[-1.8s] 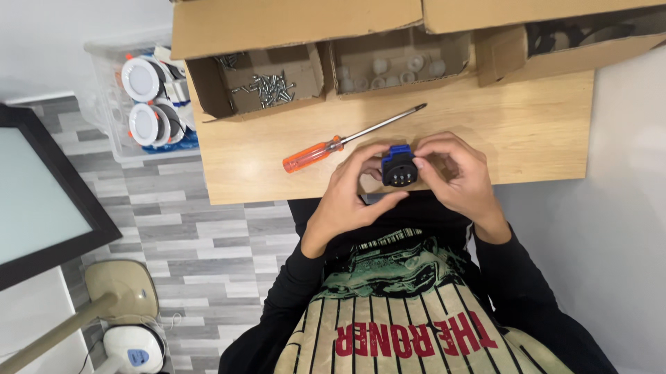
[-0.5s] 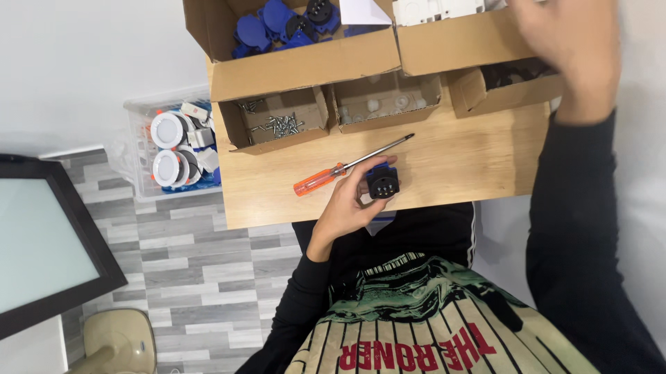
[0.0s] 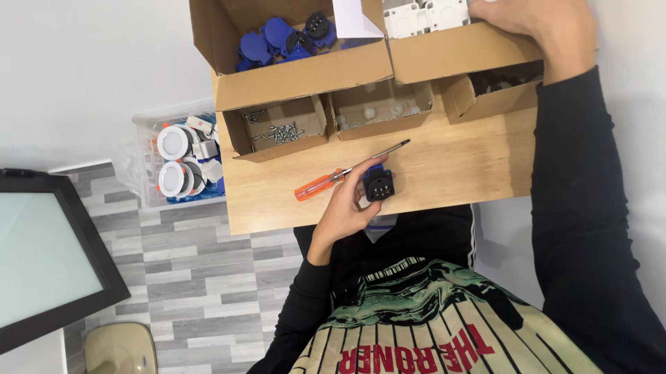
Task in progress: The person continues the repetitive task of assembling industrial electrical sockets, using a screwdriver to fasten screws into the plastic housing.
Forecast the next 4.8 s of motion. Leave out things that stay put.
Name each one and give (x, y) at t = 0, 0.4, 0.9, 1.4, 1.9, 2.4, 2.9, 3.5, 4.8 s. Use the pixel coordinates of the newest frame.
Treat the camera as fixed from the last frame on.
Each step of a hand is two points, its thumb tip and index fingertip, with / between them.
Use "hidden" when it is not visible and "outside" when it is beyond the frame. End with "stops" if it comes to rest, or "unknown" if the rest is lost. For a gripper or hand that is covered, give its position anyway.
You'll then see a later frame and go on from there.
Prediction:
blue and black socket head: (378, 184) (372, 181) (359, 190) (352, 190) (352, 187) (385, 184) (391, 178) stops
white socket housing: hidden hidden (439, 153) (391, 185) (388, 181) (398, 176) (399, 172) (400, 169) (387, 186)
left hand: (382, 203)/(381, 158) (382, 202)/(373, 157) (365, 212)/(350, 161) (351, 203)/(344, 168) (366, 209)/(343, 160) (403, 193)/(386, 163) (412, 183)/(383, 166) (406, 196)/(398, 165) (380, 195)/(393, 183)

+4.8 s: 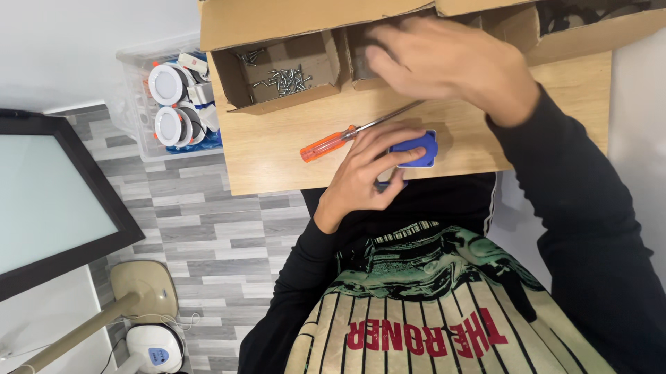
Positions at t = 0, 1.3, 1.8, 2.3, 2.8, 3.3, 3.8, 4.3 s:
blue and black socket head: (417, 149) (409, 160) (407, 158) (394, 152) (401, 158) (399, 163) (394, 178) (369, 178)
white socket housing: (414, 156) (400, 166) (399, 163) (390, 155) (400, 144) (398, 141) (392, 153) (362, 153)
small white plastic cap: hidden (380, 66) (441, 143) (424, 155) (429, 156) hidden hidden hidden
left hand: (404, 165)/(422, 153) (416, 180)/(418, 157) (412, 177)/(415, 150) (413, 167)/(399, 140) (413, 170)/(403, 151) (410, 171)/(401, 157) (397, 179)/(398, 178) (369, 182)/(368, 181)
right hand: (375, 50)/(386, 58) (379, 70)/(373, 65) (443, 154)/(444, 133) (422, 160)/(427, 146) (426, 158)/(429, 148) (426, 153)/(426, 143) (428, 138)/(428, 171) (398, 143)/(392, 164)

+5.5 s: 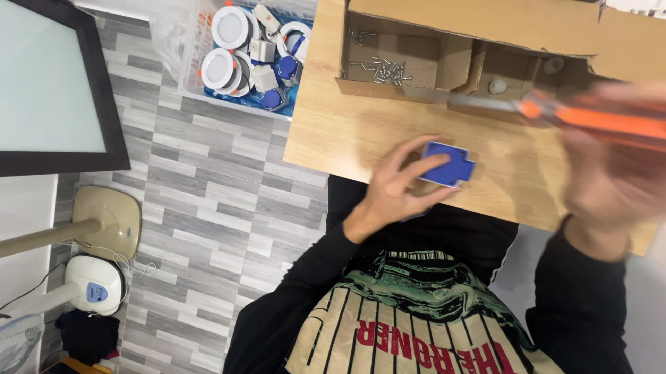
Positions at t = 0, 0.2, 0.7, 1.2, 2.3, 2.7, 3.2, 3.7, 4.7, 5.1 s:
blue and black socket head: (448, 165) (468, 170) stops
white socket housing: (439, 171) (459, 175) (459, 175) (459, 175) (459, 175) (459, 175) (455, 188) stops
orange-handled screwdriver: (541, 109) (461, 60) (442, 50) (541, 81) (587, 149) (615, 159) (595, 152) (558, 144) (557, 152) (567, 161)
small silver screw: hidden hidden hidden (415, 60) (444, 131) (469, 159) (515, 169) (529, 168) (529, 168) (547, 171)
left hand: (456, 190)/(442, 154) (473, 191)/(465, 159) (474, 188)/(468, 158) (474, 193)/(466, 146) (444, 133)/(451, 123) (480, 179)/(475, 143) (491, 202)/(485, 152) stops
right hand: (572, 118)/(633, 92) (484, 75)/(534, 68) (460, 62)/(490, 51) (596, 98)/(664, 86) outside/(650, 148) outside (649, 148)/outside (572, 151)/(641, 75) (541, 157)/(614, 96) (612, 173)/(635, 107)

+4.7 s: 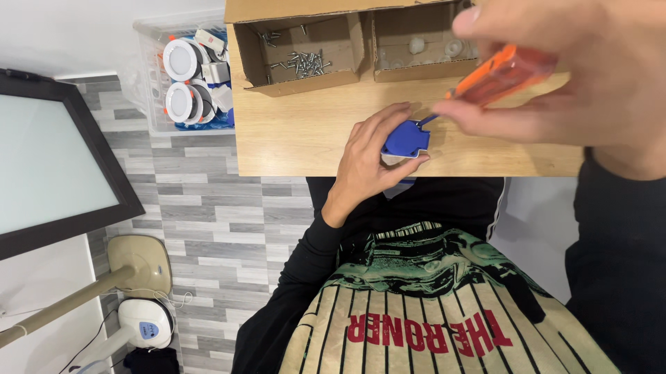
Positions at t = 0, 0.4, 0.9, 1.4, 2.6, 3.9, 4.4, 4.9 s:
orange-handled screwdriver: (463, 97) (463, 106) (463, 104) (460, 103) (450, 109) (455, 130) (458, 120) (450, 121)
right hand: (434, 109)/(463, 26) (489, 109)/(462, 36) (416, 115)/(478, 88) (503, 104)/(449, 54) (441, 136)/(433, 70) (406, 168)/(458, 100) (474, 133)/(439, 85) (400, 133)/(417, 91)

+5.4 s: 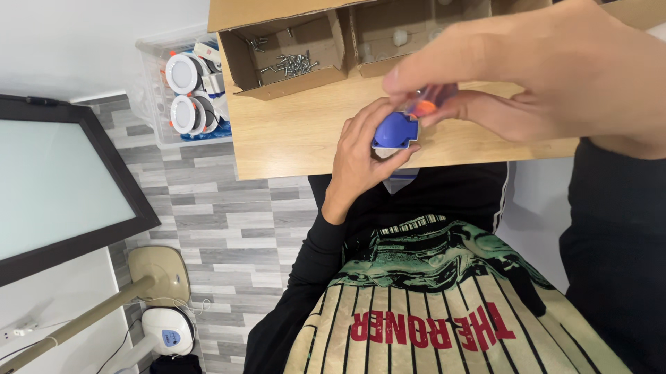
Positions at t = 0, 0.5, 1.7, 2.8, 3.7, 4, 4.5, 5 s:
white socket housing: (388, 150) (389, 149) (386, 159) (386, 159) (386, 159) (371, 157) (376, 153) (381, 151)
orange-handled screwdriver: (423, 106) (422, 94) (298, 54) (458, 252) (544, 146) (524, 124) (533, 123) (491, 111)
small silver screw: hidden hidden hidden hidden (397, 133) (391, 121) hidden hidden
small silver screw: hidden hidden hidden (314, 221) (411, 170) (410, 142) (421, 137) (410, 129)
left hand: (418, 149)/(396, 106) (420, 150)/(393, 107) (404, 155)/(376, 103) (327, 189)/(324, 175) (396, 176)/(384, 125) (391, 162)/(383, 120) (399, 159)/(403, 125) (409, 158)/(406, 122)
right hand: (451, 89)/(399, 80) (419, 109)/(421, 70) (329, 54)/(337, 35) (562, 277)/(630, 266) outside/(590, 110) (621, 123)/(567, 85) (631, 122)/(584, 89) (554, 106)/(537, 62)

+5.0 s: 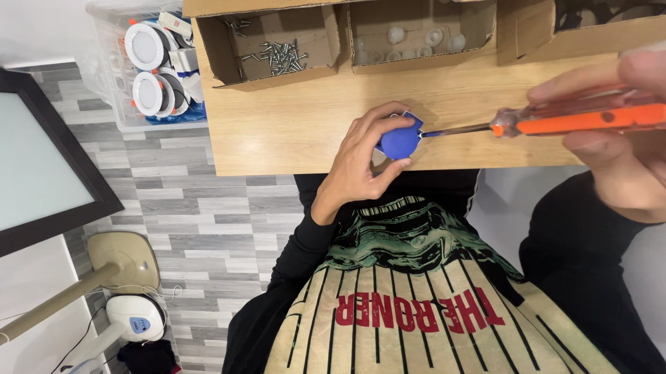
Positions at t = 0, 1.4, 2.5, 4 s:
blue and black socket head: (400, 138) (418, 134) stops
white socket housing: (381, 152) (396, 145) stops
orange-handled screwdriver: (508, 124) (495, 127) (493, 116) (493, 127)
small silver screw: (420, 135) (442, 124) (445, 122) (452, 124)
left hand: (411, 160)/(410, 123) (422, 157)/(426, 119) stops
right hand: (577, 126)/(561, 76) (520, 138)/(504, 105) (490, 138)/(523, 93) (457, 159)/(512, 99)

